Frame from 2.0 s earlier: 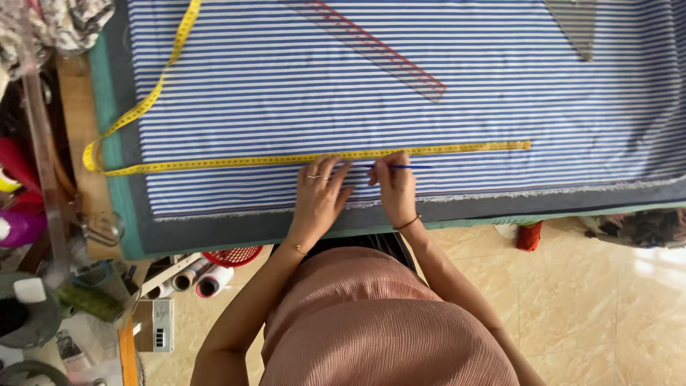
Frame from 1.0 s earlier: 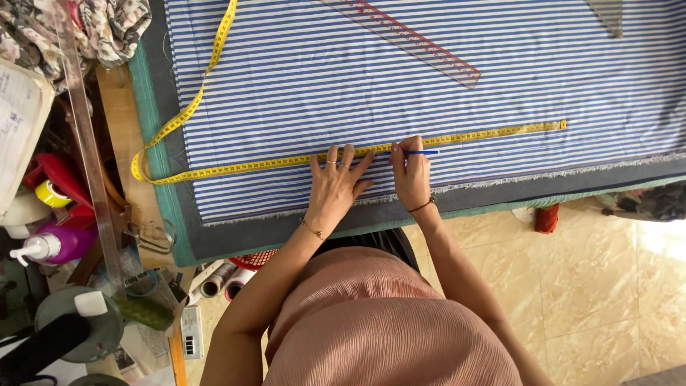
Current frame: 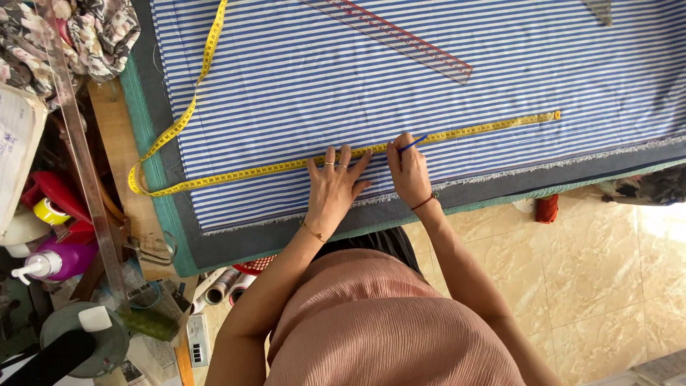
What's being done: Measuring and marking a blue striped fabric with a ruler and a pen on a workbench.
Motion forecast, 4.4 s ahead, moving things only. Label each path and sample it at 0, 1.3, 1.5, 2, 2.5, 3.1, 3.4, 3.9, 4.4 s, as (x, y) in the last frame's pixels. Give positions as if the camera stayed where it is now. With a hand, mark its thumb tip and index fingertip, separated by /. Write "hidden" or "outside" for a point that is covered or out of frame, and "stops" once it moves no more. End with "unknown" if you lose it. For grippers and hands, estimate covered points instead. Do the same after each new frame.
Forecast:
yellow measuring tape: (204, 182) (204, 182) (204, 182) (204, 182) (217, 165) (211, 166) (252, 103) outside outside
clear ruler with red edge: (381, 30) outside outside outside stops
blue pen: (409, 145) outside outside (503, 61) (560, 125) (584, 109) (597, 71) outside outside
left hand: (369, 181)/(369, 150) (370, 158)/(358, 142) (367, 159)/(354, 144) (369, 149)/(358, 138) (367, 151)/(358, 147) (357, 147)/(347, 148) (240, 91)/(238, 94) outside outside
right hand: (390, 144)/(395, 149) outside outside (498, 66)/(506, 47) (539, 131)/(561, 126) (560, 113)/(567, 118) (570, 67)/(575, 73) outside outside

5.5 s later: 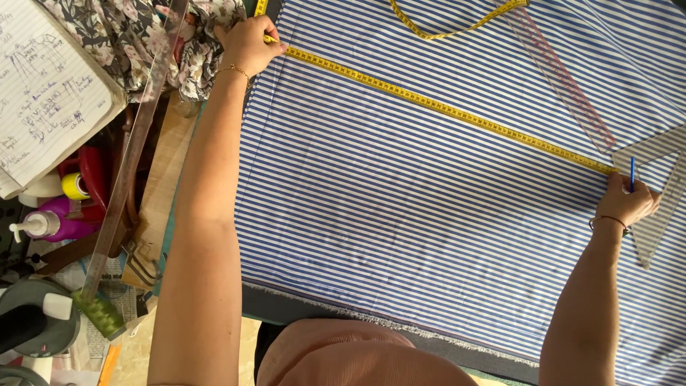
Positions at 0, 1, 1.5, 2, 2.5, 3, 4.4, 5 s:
yellow measuring tape: (302, 56) (306, 59) (262, 149) (249, 200) (243, 203) (260, 206) (269, 205) (284, 121)
blue pen: (631, 175) (634, 174) (625, 270) (573, 305) (529, 303) (531, 293) (580, 284) (627, 234)
left hand: (285, 45)/(275, 42) (288, 48)/(278, 46) (231, 140)/(217, 137) (226, 191)/(214, 189) (224, 195)/(213, 193) (243, 199)/(233, 197) (252, 196)/(244, 193) (263, 110)/(254, 106)
right hand: (614, 180)/(620, 180) (615, 180)/(623, 182) (602, 266)/(606, 273) (558, 300)/(565, 304) (532, 294)/(556, 290) (538, 290)/(565, 290) (573, 281)/(587, 281) (601, 237)/(606, 246)

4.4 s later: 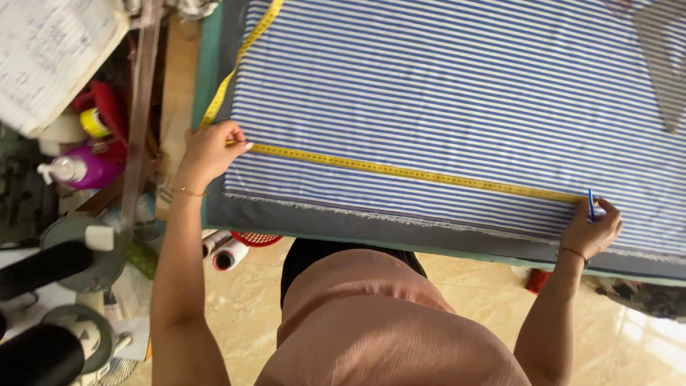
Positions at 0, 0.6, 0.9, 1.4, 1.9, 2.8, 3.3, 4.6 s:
yellow measuring tape: (268, 150) (273, 53) (287, 21) outside outside outside outside outside
blue pen: (591, 205) (640, 149) (619, 100) (618, 83) (627, 93) (632, 72) (633, 79) (603, 96)
clear triangular set square: (665, 54) (665, 54) (665, 54) (665, 54) (665, 54) (664, 67) (676, 90) (676, 90)
left hand: (249, 145)/(240, 142) (247, 44)/(237, 40) (251, 15)/(242, 19) outside outside (247, 4)/(238, 3) outside outside
right hand: (583, 204)/(598, 201) (612, 157)/(617, 165) (597, 111)/(599, 118) (608, 97)/(611, 97) (611, 101)/(613, 104) (623, 82)/(633, 78) (621, 89)/(630, 89) (610, 97)/(610, 88)

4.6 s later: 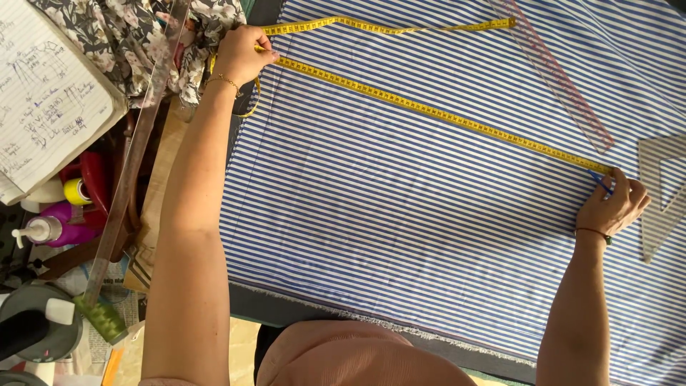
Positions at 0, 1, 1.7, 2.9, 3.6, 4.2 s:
yellow measuring tape: (292, 64) (293, 64) (336, 63) (269, 72) stops
blue pen: (601, 183) (604, 191) (555, 256) (674, 210) (678, 200) (667, 200)
left hand: (279, 55)/(266, 51) (281, 55)/(271, 51) (339, 52)/(337, 39) (614, 206)/(634, 193) (616, 209)/(637, 194) (588, 201)/(608, 194)
right hand: (608, 186)/(609, 178) (606, 194)/(621, 179) (559, 249)/(559, 236) (660, 195)/(658, 202) (662, 186)/(662, 195) (647, 186)/(644, 194)

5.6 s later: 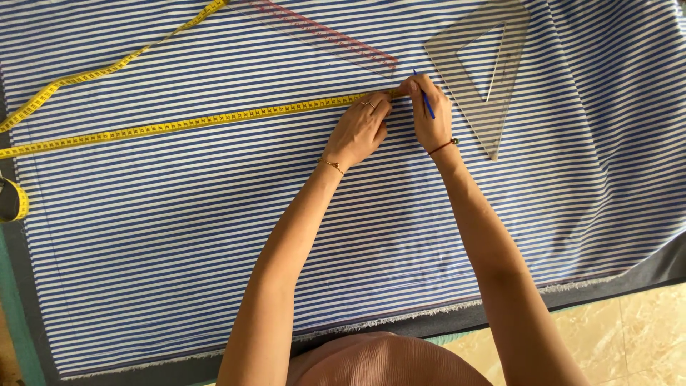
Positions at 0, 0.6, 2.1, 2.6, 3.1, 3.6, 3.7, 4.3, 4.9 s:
blue pen: (426, 99) (417, 100) (315, 94) (312, 110) (337, 98) (249, 85) (248, 85) (242, 87) (281, 61)
left hand: (385, 123)/(388, 110) (297, 134)/(270, 108) (298, 140)/(283, 112) (295, 138)/(277, 110) (228, 127)/(205, 103) (229, 130)/(213, 103) (229, 131)/(213, 104) (225, 131)/(211, 104) (223, 132)/(208, 103)
right hand: (411, 80)/(405, 85) (402, 82)/(397, 90) (292, 97)/(300, 101) (298, 98)/(294, 102) (320, 80)/(316, 86) (228, 83)/(234, 90) (228, 83)/(234, 91) (225, 86)/(232, 96) (265, 63)/(262, 74)

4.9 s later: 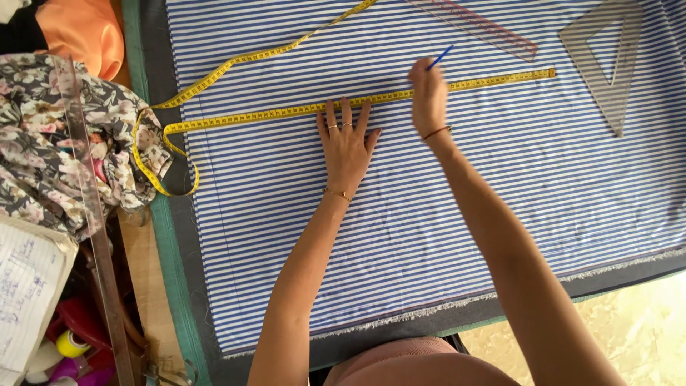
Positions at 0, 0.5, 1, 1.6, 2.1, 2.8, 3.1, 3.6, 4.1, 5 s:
yellow measuring tape: (204, 123) (222, 134) (230, 156) (346, 226) stops
clear ruler with red edge: (464, 21) (421, 5) (502, 110) (525, 207) (553, 232) (553, 227) (552, 228) (547, 225) (541, 225) (537, 223)
blue pen: (436, 60) (494, 21) (575, 208) (578, 331) (574, 337) (584, 332) (585, 334) (581, 334) (577, 333) (622, 274)
left hand: (380, 128)/(369, 102) (353, 109)/(342, 114) (299, 192)/(276, 183) (517, 208)/(519, 176) (542, 203)/(544, 171) (544, 202)/(543, 170) (544, 203)/(542, 171) (546, 202)/(543, 169) (546, 202)/(544, 169) (539, 223)/(534, 170)
right hand: (420, 63)/(411, 74) (480, 44)/(504, 21) (561, 203)/(570, 224) (561, 328)/(556, 329) (560, 333)/(566, 330) (570, 331)/(578, 328) (571, 333)/(581, 331) (568, 332)/(578, 330) (565, 333)/(576, 332) (615, 265)/(598, 268)

